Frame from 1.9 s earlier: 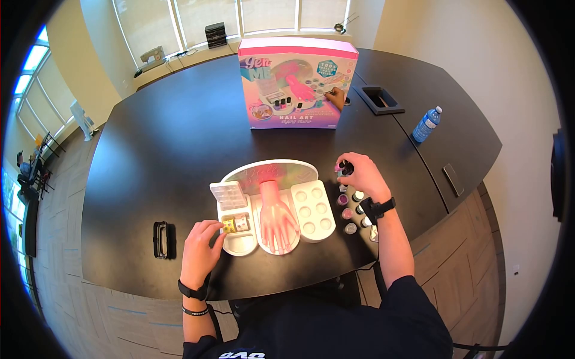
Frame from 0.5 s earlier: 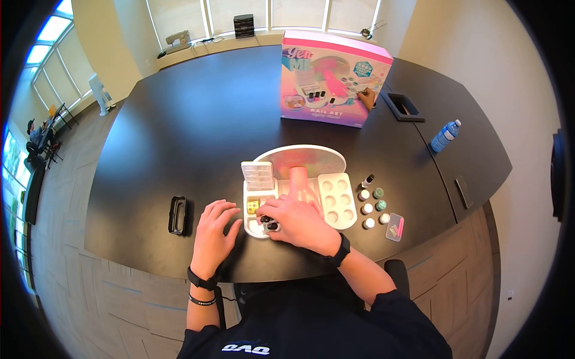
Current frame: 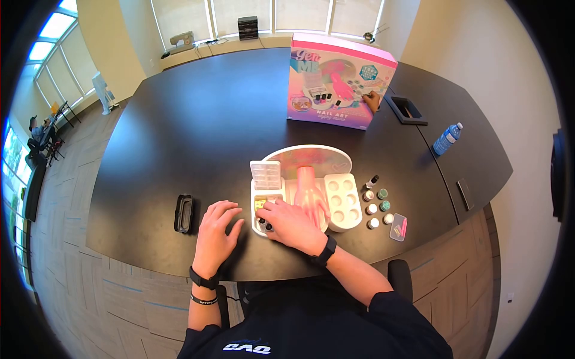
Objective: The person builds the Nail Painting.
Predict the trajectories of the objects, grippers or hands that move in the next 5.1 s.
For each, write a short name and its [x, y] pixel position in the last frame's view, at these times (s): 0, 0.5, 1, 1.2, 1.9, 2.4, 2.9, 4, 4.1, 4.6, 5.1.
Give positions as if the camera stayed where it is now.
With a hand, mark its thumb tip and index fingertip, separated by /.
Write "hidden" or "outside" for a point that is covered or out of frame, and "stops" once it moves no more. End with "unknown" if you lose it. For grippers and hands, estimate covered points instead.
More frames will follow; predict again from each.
left hand: [239, 220]/[239, 209] [243, 223]/[242, 212] [252, 227]/[251, 215] [256, 227]/[255, 216] [257, 224]/[255, 212] [264, 228]/[264, 218] [265, 229]/[264, 219] [256, 221]/[258, 210] [257, 221]/[259, 210] [263, 231]/[269, 223] [262, 227]/[265, 220]
right hand: [269, 230]/[261, 213] [269, 230]/[260, 214] [267, 229]/[261, 213] [266, 229]/[261, 215] [269, 230]/[263, 210] [275, 219]/[271, 209] [276, 220]/[272, 210] [390, 174]/[392, 163] [396, 174]/[397, 163] [379, 181]/[378, 171] [376, 179]/[377, 173]

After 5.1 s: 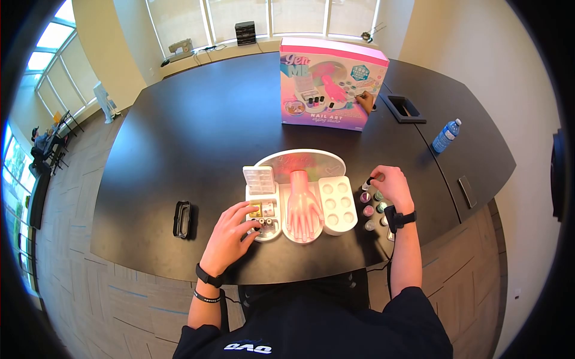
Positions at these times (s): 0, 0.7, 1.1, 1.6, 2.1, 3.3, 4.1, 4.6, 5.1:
pale nail polish bottle with black cap: [367, 184] [354, 183] [298, 217] [267, 230] stops
right hand: [372, 181]/[373, 175] [359, 180]/[359, 174] [304, 218]/[303, 210] [273, 232]/[270, 226] [268, 233]/[266, 227] [280, 227]/[285, 223] [364, 196]/[366, 192] stops

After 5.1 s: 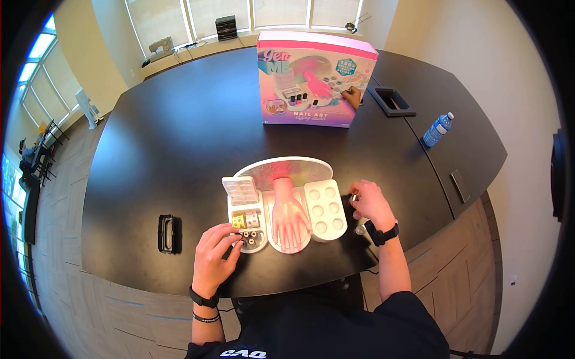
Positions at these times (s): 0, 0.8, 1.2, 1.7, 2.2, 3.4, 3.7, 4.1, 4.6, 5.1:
purple glitter jar: [354, 197] [324, 190] [315, 193] stops
green glitter jar: [369, 197] [369, 197] [369, 197] [369, 197] [369, 197] [371, 196] [369, 192] [354, 187] [334, 191] [330, 191]
right hand: [355, 197]/[351, 191] [322, 192]/[322, 186] [314, 194]/[311, 188] [315, 195]/[312, 191] [316, 198]/[313, 190] [370, 201]/[371, 190] [368, 198]/[370, 188] [356, 191]/[355, 183] [337, 195]/[336, 186] [334, 196]/[332, 187]

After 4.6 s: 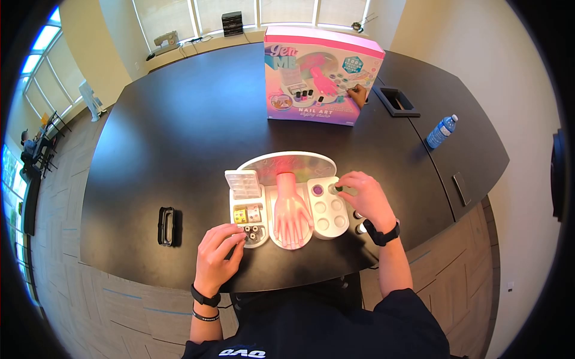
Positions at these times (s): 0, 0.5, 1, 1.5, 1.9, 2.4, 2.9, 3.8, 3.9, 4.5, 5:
pink glitter jar: [358, 215] [358, 215] [358, 215] [358, 215] [358, 215] [362, 212] [361, 204] [322, 206] stops
right hand: [340, 192]/[339, 183] [337, 193]/[336, 184] [337, 192]/[334, 186] [338, 190]/[336, 184] [354, 201]/[354, 190] [360, 213]/[360, 202] [358, 203]/[357, 193] [324, 208]/[323, 203] stops

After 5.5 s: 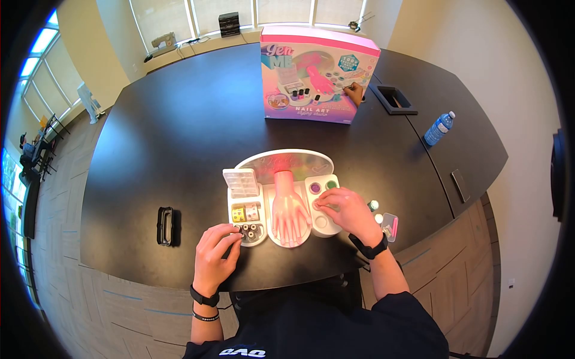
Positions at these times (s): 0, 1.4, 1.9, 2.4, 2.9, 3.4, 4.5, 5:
teal glitter jar: [373, 206] [375, 203] [375, 200] [352, 196] [337, 201] stops
right hand: [319, 206]/[317, 202] [370, 205]/[374, 194] [372, 203]/[373, 194] [350, 200]/[350, 190] [336, 206]/[335, 195] [334, 207]/[334, 197] [337, 205]/[338, 195] [365, 219]/[365, 203]

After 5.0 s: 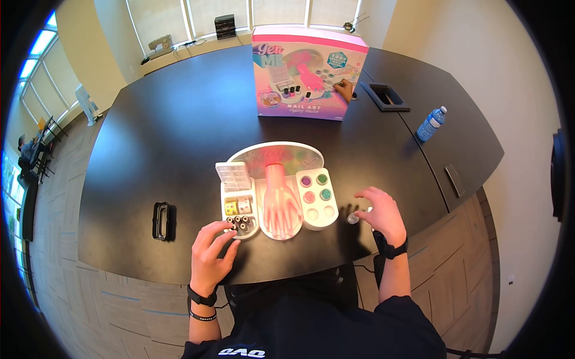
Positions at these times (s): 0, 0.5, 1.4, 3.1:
silver glitter jar: [353, 218] [353, 218] [323, 211] [311, 212]
right hand: [357, 211]/[357, 195] [354, 222]/[352, 211] [323, 215]/[320, 207] [368, 212]/[367, 196]

